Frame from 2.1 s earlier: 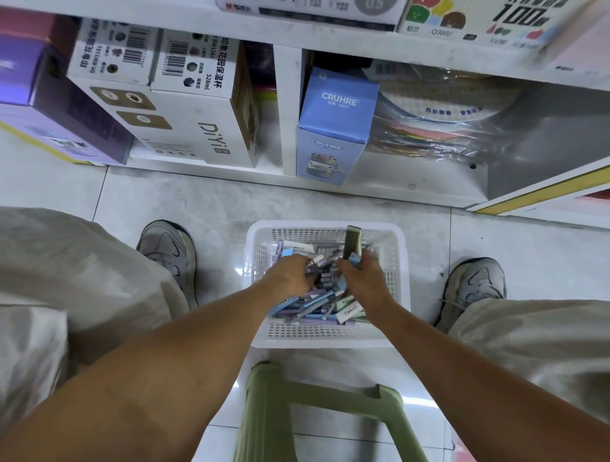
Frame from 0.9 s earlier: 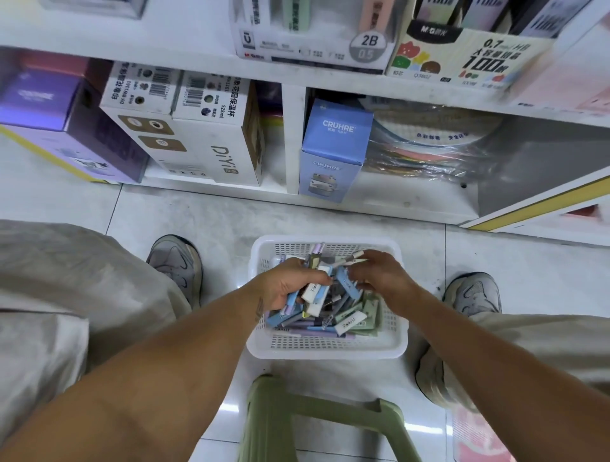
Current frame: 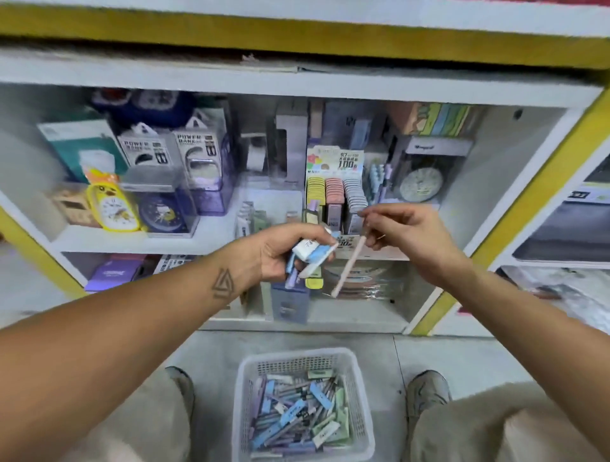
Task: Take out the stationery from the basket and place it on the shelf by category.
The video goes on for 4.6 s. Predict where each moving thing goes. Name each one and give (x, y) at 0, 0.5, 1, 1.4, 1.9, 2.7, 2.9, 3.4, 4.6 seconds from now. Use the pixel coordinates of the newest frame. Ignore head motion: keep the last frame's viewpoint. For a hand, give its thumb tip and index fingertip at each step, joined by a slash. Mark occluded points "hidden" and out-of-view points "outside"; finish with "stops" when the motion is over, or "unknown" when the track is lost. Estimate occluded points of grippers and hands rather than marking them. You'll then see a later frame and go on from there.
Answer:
bunch of pens and lead cases: (307, 255) (330, 197) (337, 192) (333, 187) (317, 183) (257, 167) (244, 165) (229, 178) (231, 180)
pale pink pen: (350, 263) (398, 178) (392, 183) (392, 183) hidden hidden hidden hidden hidden
pale pink lead case: hidden hidden hidden hidden (347, 178) (312, 171) (287, 177) (286, 200) (288, 205)
blue lead case: (319, 253) (341, 189) (351, 191) (347, 186) (335, 182) (275, 165) (262, 163) (247, 177) (265, 168)
dark lead box with yellow cap: (314, 267) (338, 204) (345, 201) (343, 198) (327, 197) (266, 178) (254, 178) (238, 191) (243, 193)
left hand: (337, 243)/(333, 242) (347, 181)/(339, 179) (354, 179)/(348, 175) (350, 177)/(344, 174) (336, 167)/(329, 166) (275, 156)/(270, 154) (263, 156)/(257, 153) (247, 173)/(241, 171) (249, 170)/(248, 170)
right hand: (373, 214)/(364, 208) (409, 158)/(418, 154) (402, 168)/(409, 170) (405, 163)/(400, 166) (345, 184)/(348, 175) (321, 163)/(324, 153) (296, 174)/(299, 169) (287, 190)/(289, 188) (281, 178)/(273, 168)

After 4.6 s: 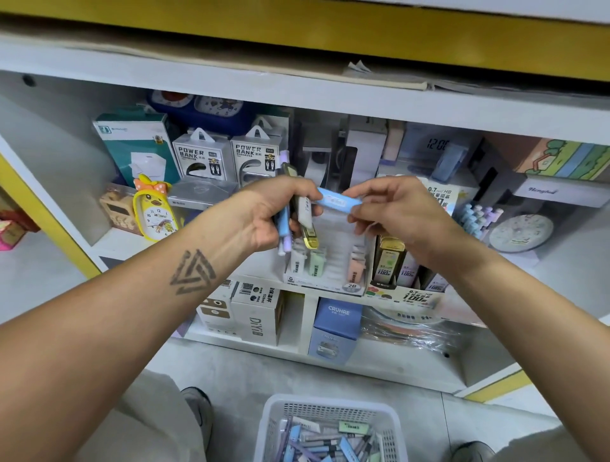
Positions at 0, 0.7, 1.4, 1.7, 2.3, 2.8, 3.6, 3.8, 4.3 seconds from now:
bunch of pens and lead cases: (295, 211) (287, 219) (299, 215) (318, 218) (346, 222) (371, 219) (282, 205) (270, 208) (251, 216)
blue lead case: (337, 201) (339, 264) (337, 269) stops
white lead case: (305, 210) (299, 215) (323, 221) (343, 222) (405, 222) (435, 224) (340, 217) (326, 220) (304, 235)
dark lead box with yellow cap: (307, 229) (302, 234) (309, 223) (329, 227) (355, 225) (387, 224) (293, 203) (285, 210) (272, 221)
blue lead case: hidden hidden hidden hidden hidden hidden (274, 216) (258, 222) (238, 229)
left hand: (317, 202)/(317, 202) (316, 201)/(306, 204) (329, 201)/(331, 208) (352, 202)/(350, 212) (380, 205)/(375, 211) (403, 192)/(397, 204) (302, 182)/(299, 194) (291, 186)/(287, 196) (275, 193)/(269, 206)
right hand: (354, 215)/(346, 202) (341, 258)/(328, 246) (346, 222)/(334, 216) (346, 232)/(351, 204) (427, 213)/(416, 198) (461, 219)/(455, 216) (351, 206)/(350, 200) (333, 208)/(332, 204) (314, 224)/(307, 224)

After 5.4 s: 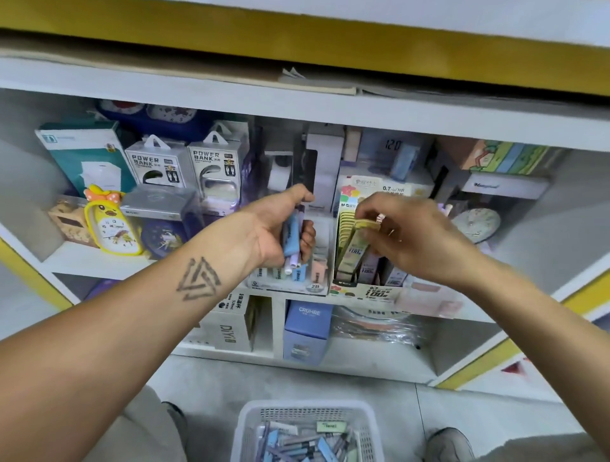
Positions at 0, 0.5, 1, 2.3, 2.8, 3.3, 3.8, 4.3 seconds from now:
bunch of pens and lead cases: (294, 238) (314, 224) (314, 213) (247, 221) (263, 225) (345, 229) (393, 244) (405, 242)
blue lead case: (293, 236) (321, 224) (329, 205) (294, 255) (295, 256) hidden hidden hidden
purple pen: (296, 243) (320, 224) (313, 205) (254, 220) (272, 222) (423, 221) (444, 233) hidden
gray-white pen: hidden hidden (311, 223) (247, 220) (263, 230) (350, 231) (400, 242) (410, 241)
gray-white pen: hidden hidden (306, 223) (241, 223) (255, 228) (343, 228) (389, 242) (397, 245)
left hand: (321, 207)/(309, 219) (326, 213)/(331, 210) (331, 203)/(334, 201) (263, 219)/(273, 216) (285, 224)/(296, 222) (370, 220)/(378, 225) (408, 235)/(419, 234) (421, 245)/(433, 242)
right hand: (361, 233)/(358, 222) (351, 226)/(343, 227) (337, 224)/(343, 212) (298, 238)/(290, 237) (308, 211)/(300, 210) (443, 183)/(445, 173) (458, 222)/(468, 219) (444, 200)/(440, 191)

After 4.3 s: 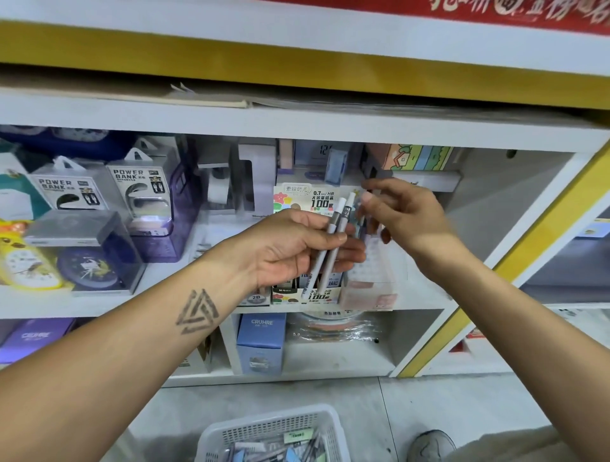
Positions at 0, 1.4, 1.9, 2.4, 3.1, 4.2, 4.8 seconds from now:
gray-white pen: (336, 242) (370, 231) hidden hidden hidden hidden hidden
gray-white pen: (323, 248) (322, 245) (362, 250) (389, 224) (380, 230) hidden hidden
left hand: (343, 245)/(356, 241) (334, 233)/(343, 228) (374, 232)/(378, 234) (354, 240)/(364, 208) (353, 240)/(364, 209) (263, 403)/(261, 405) outside
right hand: (363, 200)/(361, 191) (368, 228)/(366, 224) (393, 207)/(389, 200) (409, 202)/(404, 198) (398, 213)/(384, 206) (317, 417)/(312, 427) outside

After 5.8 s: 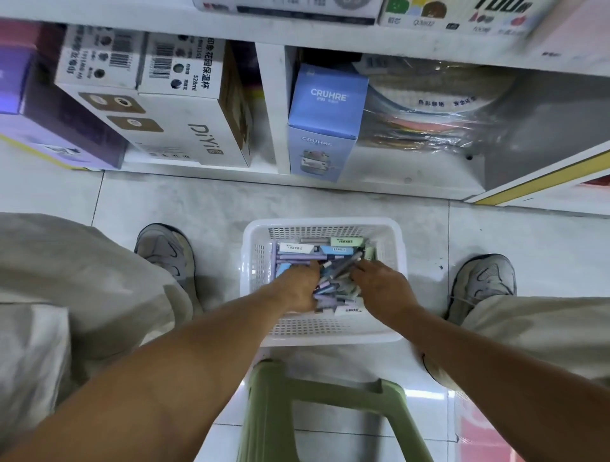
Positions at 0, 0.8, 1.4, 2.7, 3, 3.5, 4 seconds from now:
bunch of pastel pens and a blue case: (329, 281) (294, 289) (294, 252) outside outside hidden hidden
pale pink pen: hidden hidden (419, 191) outside outside outside hidden
left hand: (316, 302)/(319, 272) (289, 312)/(304, 286) (318, 277)/(333, 249) unknown
right hand: (368, 288)/(354, 276) (362, 282)/(345, 258) (478, 195)/(477, 192) unknown

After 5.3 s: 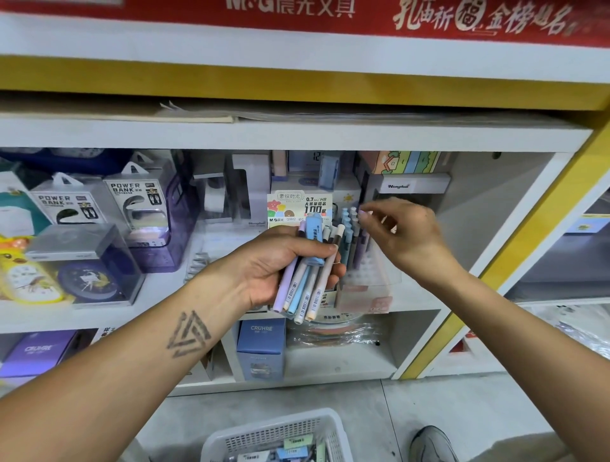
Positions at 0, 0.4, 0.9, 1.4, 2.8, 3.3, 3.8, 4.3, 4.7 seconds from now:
pale pink pen: (325, 272) (362, 239) (378, 234) (372, 235) hidden hidden hidden hidden hidden
gray-white pen: hidden (324, 272) (327, 271) (331, 271) (377, 234) hidden hidden hidden hidden
gray-white pen: hidden hidden (320, 273) (323, 275) (329, 272) (338, 267) (372, 235) (363, 246) hidden
gray-white pen: hidden hidden hidden hidden hidden hidden (319, 263) (326, 262) (334, 270)
left hand: (338, 259)/(339, 253) (333, 259)/(341, 260) (335, 261)/(340, 254) (338, 262)/(346, 254) (343, 261)/(348, 255) (345, 254)/(355, 250) (326, 256)/(331, 250) (333, 262)/(341, 252) (347, 266)/(357, 255)
right hand: (356, 217)/(355, 216) (387, 201)/(392, 198) (393, 215)/(394, 218) (376, 223)/(371, 215) (390, 219)/(387, 216) (350, 224)/(351, 231) (381, 220)/(385, 218) (368, 233)/(370, 236) (348, 223)/(347, 224)

